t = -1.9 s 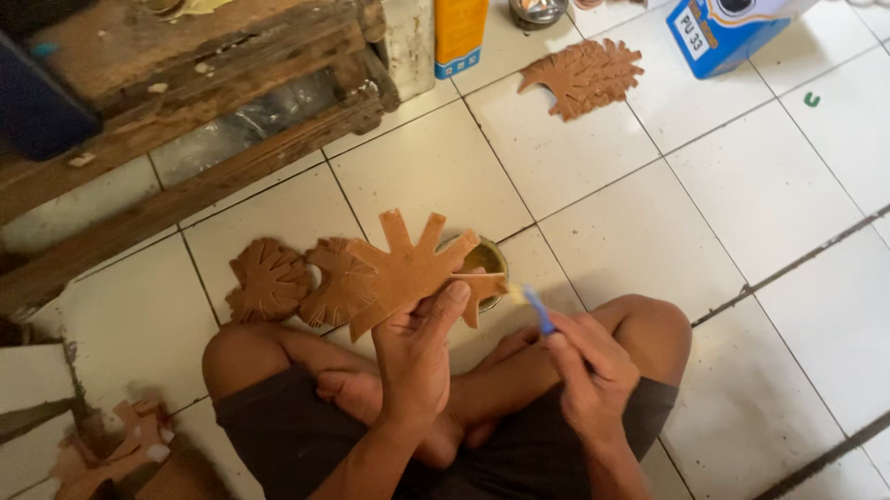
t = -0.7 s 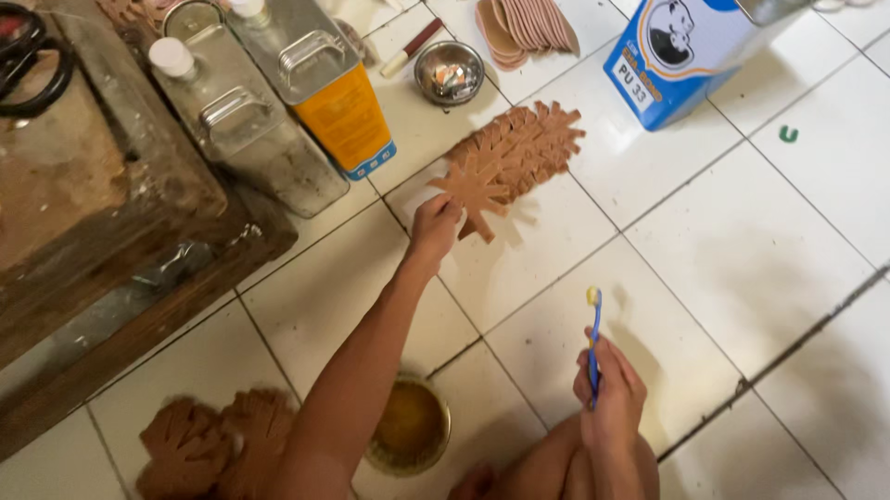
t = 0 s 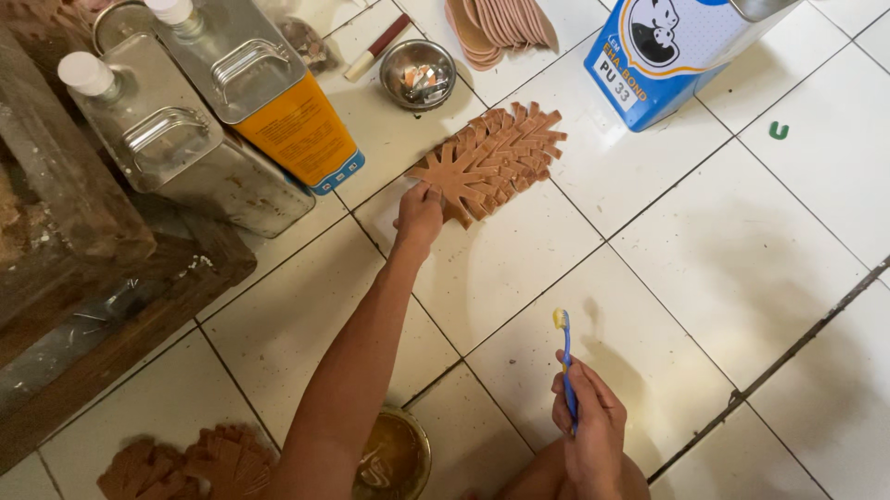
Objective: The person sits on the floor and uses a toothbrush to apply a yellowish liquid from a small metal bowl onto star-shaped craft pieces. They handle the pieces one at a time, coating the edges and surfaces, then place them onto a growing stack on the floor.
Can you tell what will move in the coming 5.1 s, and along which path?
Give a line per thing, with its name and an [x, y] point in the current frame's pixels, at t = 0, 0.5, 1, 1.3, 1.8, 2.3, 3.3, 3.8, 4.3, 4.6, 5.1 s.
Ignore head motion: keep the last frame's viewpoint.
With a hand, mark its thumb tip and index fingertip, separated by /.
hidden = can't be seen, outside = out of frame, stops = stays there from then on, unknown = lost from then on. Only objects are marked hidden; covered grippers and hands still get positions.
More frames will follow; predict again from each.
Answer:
blue toothbrush: [566, 368] [564, 367] [510, 340] [453, 381] [432, 408] [598, 385] outside [469, 499] outside outside [499, 495]
tan star-shaped cutout: [234, 464] [234, 464] [234, 464] [234, 464] [255, 443] outside outside outside outside outside outside
left hand: [436, 185]/[445, 183] [429, 203]/[425, 195] [247, 401]/[246, 398] [207, 430]/[224, 423] [296, 432]/[267, 423] outside/[219, 499] outside outside outside outside outside
right hand: [578, 369]/[559, 356] [574, 364]/[555, 354] [525, 361]/[515, 347] [469, 398]/[464, 380] [443, 415]/[439, 401] [609, 398]/[595, 372] outside outside/[484, 499] outside outside outside/[512, 495]

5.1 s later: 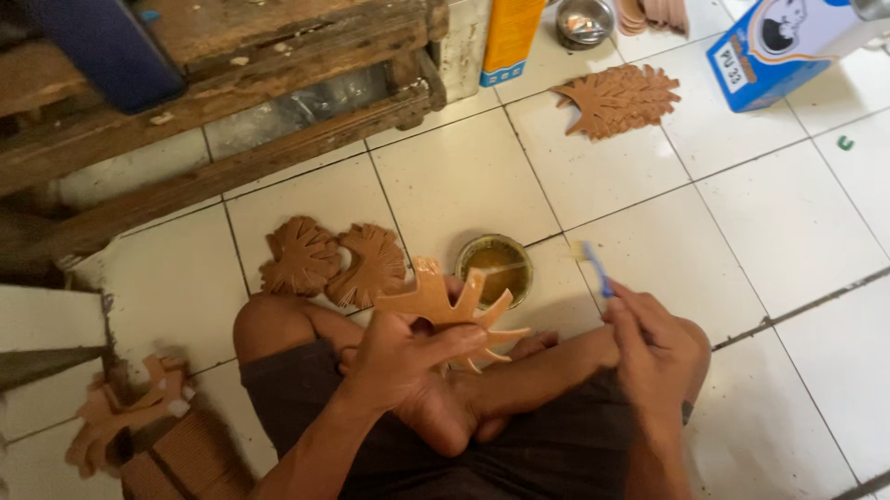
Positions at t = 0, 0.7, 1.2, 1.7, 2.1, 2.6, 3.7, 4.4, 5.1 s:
blue toothbrush: [602, 279] [548, 321] [606, 309] [694, 303] [559, 330] [558, 316] [561, 303] [553, 311] [525, 303]
tan star-shaped cutout: [451, 315] [454, 321] [448, 321] [421, 310] [433, 303] [436, 300] [420, 287] [431, 288] [425, 278]
left hand: [473, 331]/[476, 301] [476, 327]/[479, 302] [468, 334]/[481, 312] [444, 324]/[453, 302] [464, 314]/[467, 289] [463, 308]/[466, 281] [450, 292]/[456, 276] [462, 294]/[463, 271] [452, 276]/[461, 255]
right hand: [611, 302]/[611, 281] [565, 340]/[559, 320] [613, 324]/[610, 302] [700, 309]/[691, 289] [573, 352]/[569, 332] [572, 341]/[569, 321] [582, 316]/[572, 304] [560, 326]/[553, 305] [537, 322]/[535, 302]

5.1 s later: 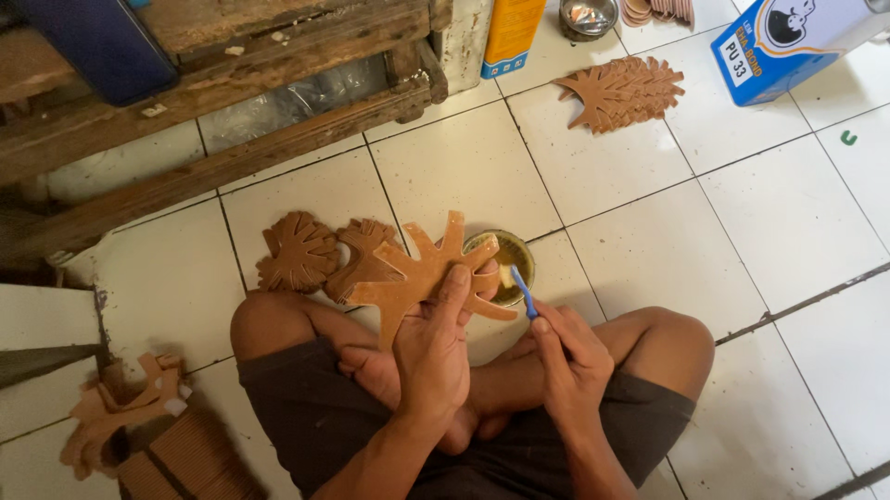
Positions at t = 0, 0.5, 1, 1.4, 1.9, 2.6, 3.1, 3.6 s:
blue toothbrush: [528, 301] [553, 292] [538, 306] [550, 281] [526, 277] [541, 287] [541, 308] [638, 283]
tan star-shaped cutout: [428, 276] [443, 281] [436, 274] [439, 275] [380, 274] [425, 255] [420, 255] [416, 255]
left hand: [455, 274]/[465, 253] [472, 295]/[480, 281] [467, 292]/[470, 280] [469, 295]/[478, 286] [414, 286]/[419, 265] [472, 264]/[473, 234] [467, 267]/[472, 247] [456, 272]/[456, 239]
right hand: [541, 320]/[539, 300] [541, 318]/[539, 304] [551, 321]/[544, 304] [563, 303]/[557, 291] [541, 294]/[539, 280] [555, 311]/[551, 290] [564, 329]/[560, 310] [638, 293]/[621, 276]

